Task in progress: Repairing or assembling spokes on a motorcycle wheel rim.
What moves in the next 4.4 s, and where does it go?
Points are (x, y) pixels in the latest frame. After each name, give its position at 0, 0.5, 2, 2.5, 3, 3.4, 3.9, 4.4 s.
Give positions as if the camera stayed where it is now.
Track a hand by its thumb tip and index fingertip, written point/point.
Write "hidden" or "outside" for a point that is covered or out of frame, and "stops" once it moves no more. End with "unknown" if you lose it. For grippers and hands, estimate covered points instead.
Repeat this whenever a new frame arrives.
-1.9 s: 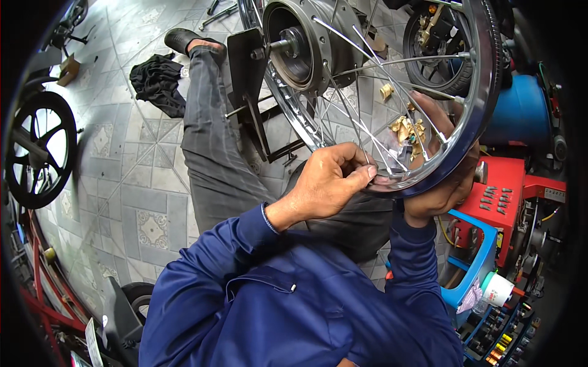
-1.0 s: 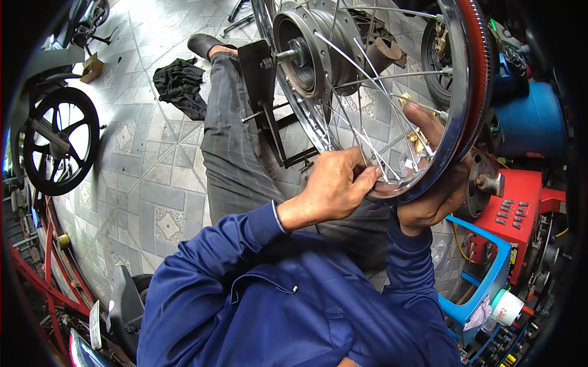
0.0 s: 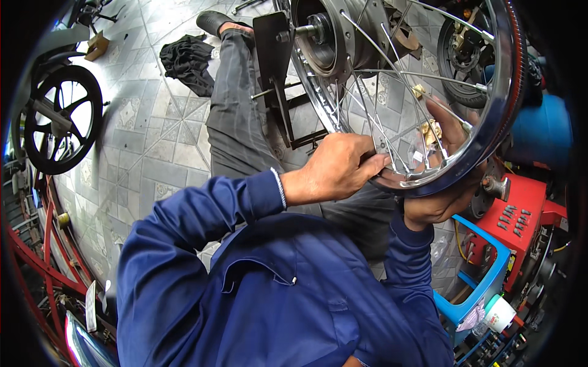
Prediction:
wire-spoked motorcycle wheel with chrome rim: (377, 55) (378, 51) (413, 6) (385, 45) (382, 44) (386, 41) (378, 32) (371, 24)
left hand: (381, 162)/(365, 159) (387, 165)/(379, 167) (419, 22)/outside (385, 166)/(386, 154) (405, 155)/(398, 159) (432, 153)/(415, 151) (455, 142)/(446, 124) (486, 82)/(495, 66)
right hand: (473, 168)/(464, 123) (500, 175)/(480, 103) unknown

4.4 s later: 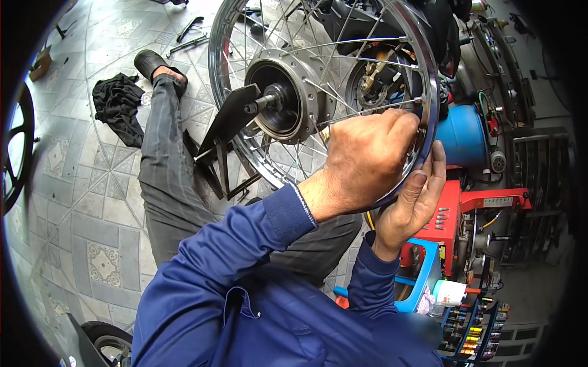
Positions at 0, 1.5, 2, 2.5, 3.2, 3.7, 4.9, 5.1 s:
wire-spoked motorcycle wheel with chrome rim: (317, 96) (313, 110) stops
left hand: (402, 137)/(411, 128) (301, 180)/(292, 183) (300, 179)/(291, 183) (307, 183)/(297, 191) (309, 185)/(301, 191) (309, 183)/(302, 190) (310, 189)/(306, 191) (318, 184)/(310, 192)
right hand: (424, 171)/(439, 146) (321, 203)/(318, 190) (324, 203)/(320, 190) (329, 204)/(326, 190) (335, 206)/(330, 193) (337, 204)/(333, 188) (338, 205)/(335, 186) (344, 202)/(340, 184)

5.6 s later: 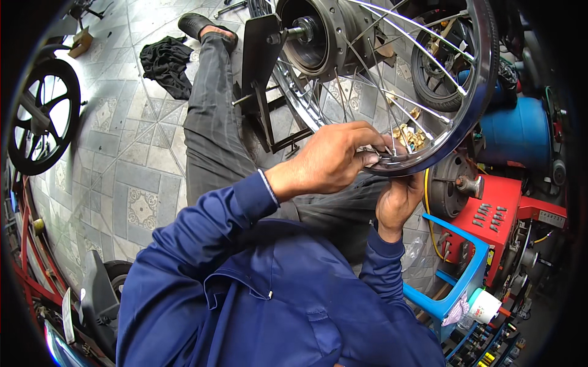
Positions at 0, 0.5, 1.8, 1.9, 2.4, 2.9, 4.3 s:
left hand: (375, 151)/(383, 142) (381, 153)/(382, 149) (372, 157)/(374, 150) (376, 157)/(377, 150) (375, 132)/(370, 138) (375, 154)/(373, 156) (370, 148)/(359, 149)

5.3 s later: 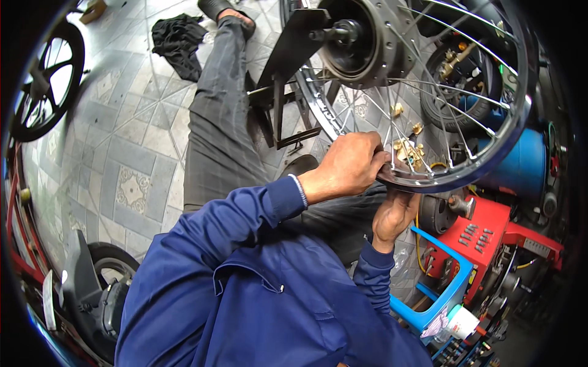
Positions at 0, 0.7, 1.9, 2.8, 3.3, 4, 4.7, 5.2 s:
left hand: (384, 156)/(372, 154) (390, 160)/(378, 153) (384, 157)/(374, 153) (375, 154)/(370, 144) (399, 160)/(385, 155) (397, 153)/(393, 153) (397, 163)/(384, 164) (396, 160)/(382, 158)
right hand: (407, 191)/(410, 168) (414, 188)/(414, 174) (396, 188)/(397, 177) (366, 175)/(387, 154) (391, 184)/(416, 166) stops

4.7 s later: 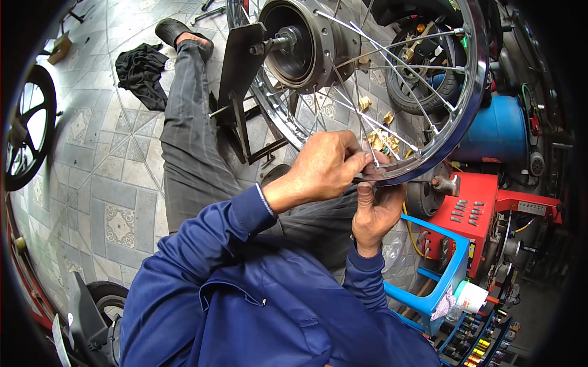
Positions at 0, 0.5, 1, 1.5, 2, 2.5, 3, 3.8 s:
left hand: (365, 159)/(352, 161) (363, 156)/(350, 156) (367, 158)/(354, 159) (372, 161)/(362, 161) (362, 161)/(350, 163) (368, 152)/(361, 160) (338, 147)/(327, 156) (300, 148)/(294, 142)
right hand: (361, 182)/(387, 157) (360, 184)/(386, 159) (358, 182)/(384, 159) (355, 183)/(380, 164) (348, 188)/(372, 164) (403, 182)/(389, 153) (358, 144)/(348, 137) (341, 159)/(335, 140)

